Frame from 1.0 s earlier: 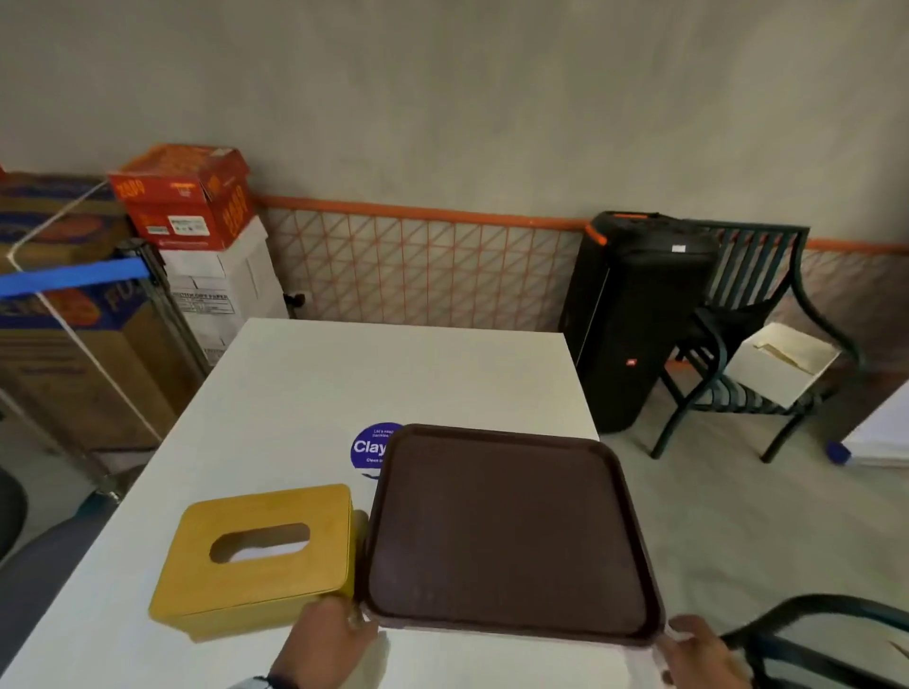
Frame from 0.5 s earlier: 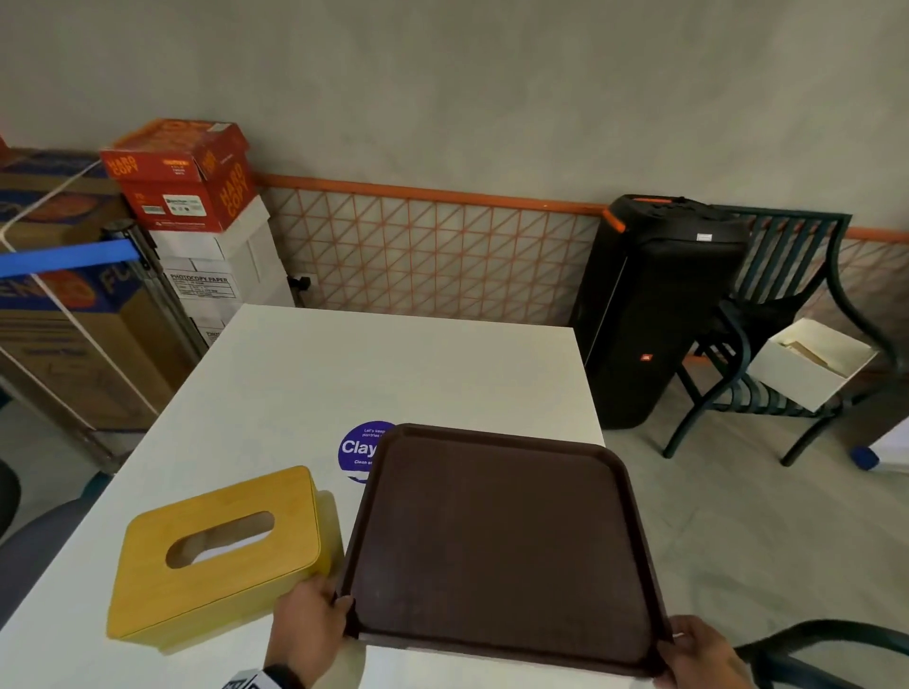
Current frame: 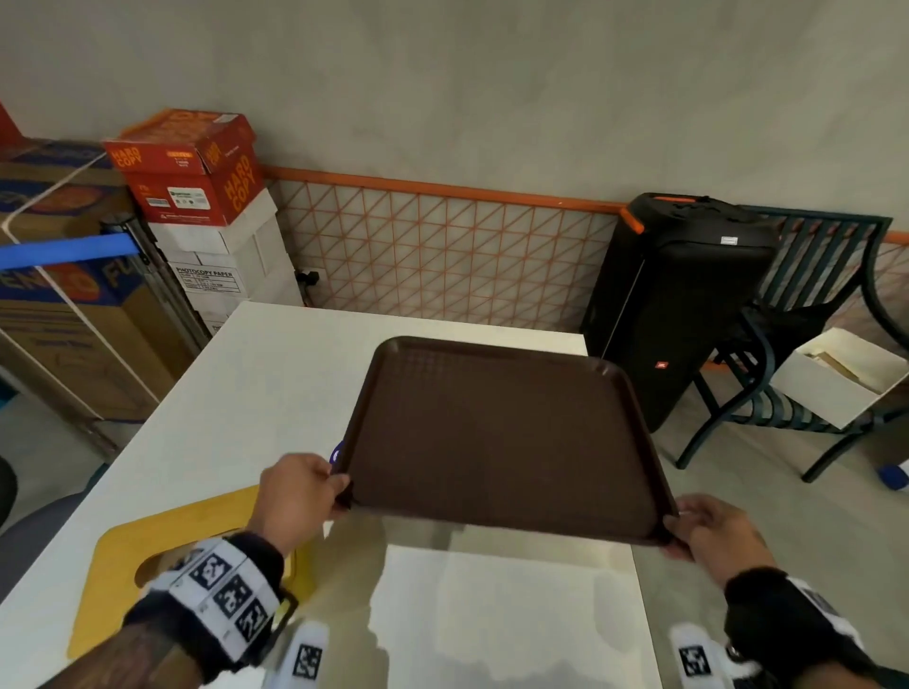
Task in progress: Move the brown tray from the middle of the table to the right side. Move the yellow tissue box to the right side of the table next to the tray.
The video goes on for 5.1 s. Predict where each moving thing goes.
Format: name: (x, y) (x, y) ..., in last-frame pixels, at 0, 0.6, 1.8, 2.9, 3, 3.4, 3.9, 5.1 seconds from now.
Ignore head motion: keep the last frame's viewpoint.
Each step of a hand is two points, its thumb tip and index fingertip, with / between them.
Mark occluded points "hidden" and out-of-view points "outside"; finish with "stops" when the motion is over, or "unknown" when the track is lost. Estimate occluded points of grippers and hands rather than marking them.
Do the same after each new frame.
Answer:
brown plastic tray: (501, 438) (481, 379) stops
yellow tissue box: (178, 565) (178, 565) (178, 565) (196, 459) (214, 421) (251, 366) (250, 359) (297, 313)
left hand: (345, 480)/(344, 486) (366, 411)/(357, 416) (322, 382)/(312, 379) (134, 490)/(147, 477) (159, 442)/(168, 433) (208, 378)/(214, 372) (196, 400)/(203, 390) (209, 441)/(210, 414)
right hand: (671, 526)/(669, 516) (609, 440)/(606, 428) (509, 433)/(505, 431) (282, 478)/(280, 460) (288, 446)/(293, 426) (303, 392)/(316, 381) (287, 401)/(290, 374) (340, 344)/(329, 310)

